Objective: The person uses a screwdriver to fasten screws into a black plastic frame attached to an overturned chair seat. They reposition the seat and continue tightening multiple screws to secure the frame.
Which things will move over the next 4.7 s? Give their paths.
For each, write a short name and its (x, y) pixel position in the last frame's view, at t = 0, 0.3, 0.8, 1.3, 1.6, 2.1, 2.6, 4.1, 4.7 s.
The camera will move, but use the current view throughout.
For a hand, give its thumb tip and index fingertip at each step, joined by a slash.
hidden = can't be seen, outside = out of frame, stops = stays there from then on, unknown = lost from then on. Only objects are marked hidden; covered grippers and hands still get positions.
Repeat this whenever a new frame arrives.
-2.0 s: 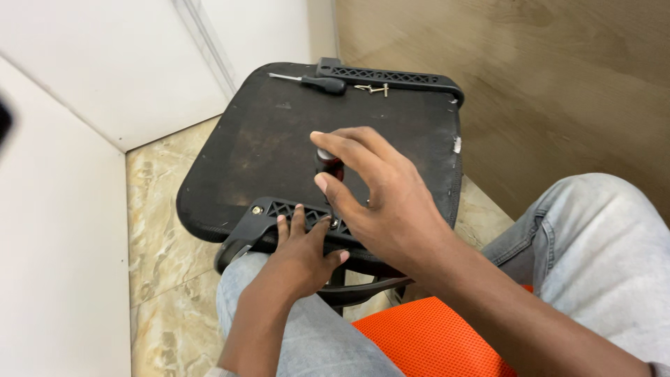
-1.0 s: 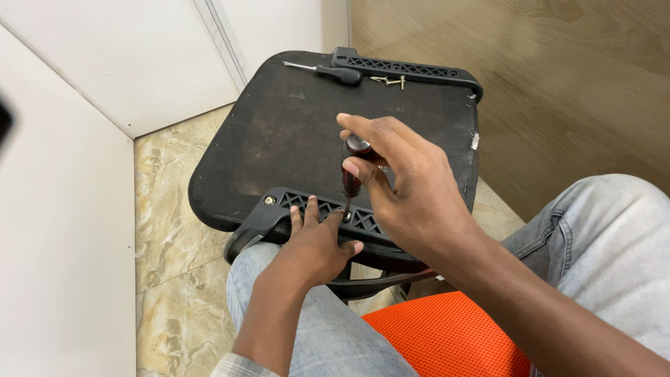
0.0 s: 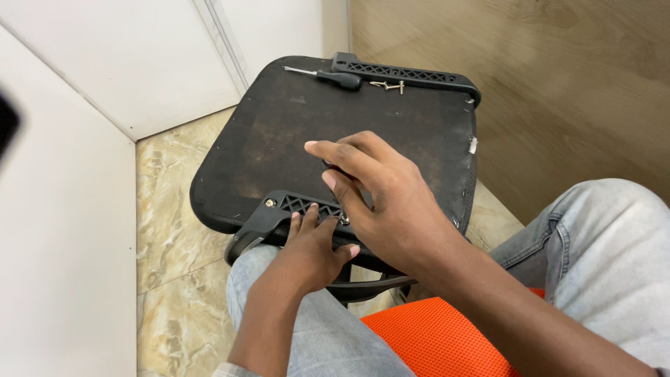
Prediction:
dark red screwdriver with silver cap: (341, 178) (346, 177) (347, 167) (348, 169) (343, 165) (348, 171) (348, 166) (350, 167) (342, 167)
left hand: (357, 246)/(335, 213) (359, 265)/(332, 218) (369, 256)/(346, 238) (372, 254)/(355, 235) (376, 257)/(361, 240) (376, 257)/(359, 237) (377, 256)/(358, 232) (376, 256)/(360, 236) (376, 258)/(363, 238)
right hand: (328, 180)/(312, 148) (329, 183)/(323, 154) (339, 165)/(332, 122) (336, 177)/(332, 138) (336, 171)/(326, 131) (335, 174)/(330, 143) (345, 160)/(334, 125) (363, 164)/(334, 129) (334, 179)/(325, 139)

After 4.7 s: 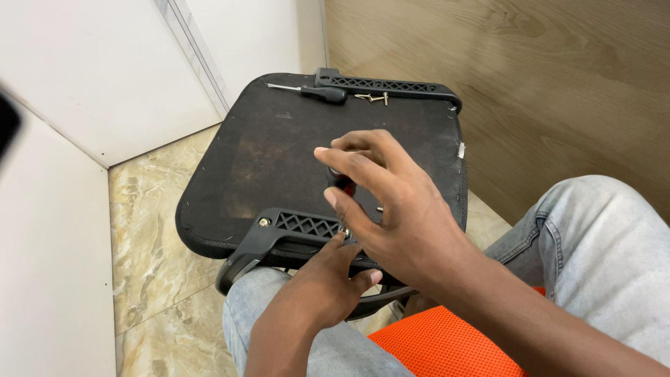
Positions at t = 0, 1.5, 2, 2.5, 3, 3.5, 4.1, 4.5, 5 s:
right hand: (333, 197)/(322, 157) (326, 193)/(319, 158) (348, 185)/(322, 151) (339, 191)/(314, 160) (333, 188)/(328, 155) (342, 187)/(318, 154) (332, 195)/(320, 162) (335, 190)/(312, 155) (335, 186)/(329, 137)

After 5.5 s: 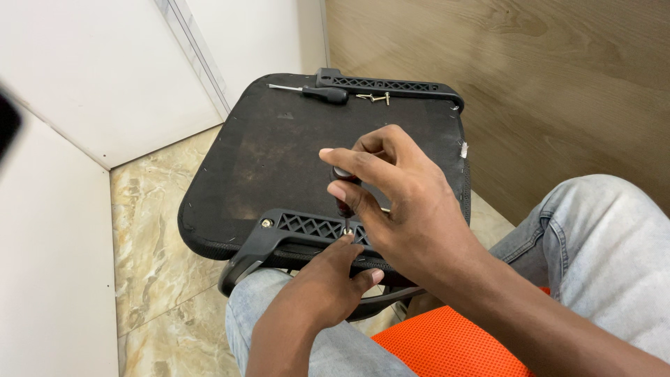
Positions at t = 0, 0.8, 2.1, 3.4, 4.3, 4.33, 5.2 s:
dark red screwdriver with silver cap: (344, 187) (354, 176) (378, 182) (361, 182) (334, 196) (331, 199) (329, 197)
left hand: (378, 274)/(359, 255) (355, 235)/(340, 230) (260, 236)/(240, 241) (323, 197)/(327, 219) (344, 216)/(339, 200) (346, 215)/(340, 201) (353, 207)/(343, 203)
right hand: (335, 193)/(326, 158) (353, 183)/(342, 137) (368, 173)/(361, 131) (358, 170)/(348, 142) (349, 187)/(335, 159) (354, 182)/(341, 159) (394, 150)/(395, 128)

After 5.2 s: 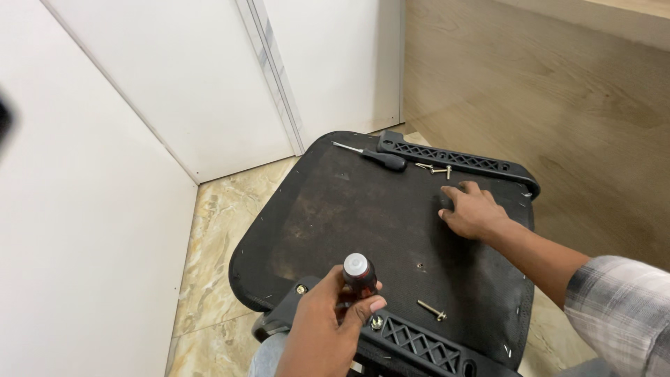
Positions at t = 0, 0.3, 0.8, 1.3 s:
dark red screwdriver with silver cap: (357, 279) (360, 282) (354, 276) (376, 282)
silver screw: (448, 173) (448, 173) (453, 182) (415, 252)
silver screw: (439, 171) (439, 171) (449, 185) (457, 222)
right hand: (441, 213)/(446, 188) (442, 203)/(445, 181) (451, 204)/(455, 195) (418, 260)/(416, 252)

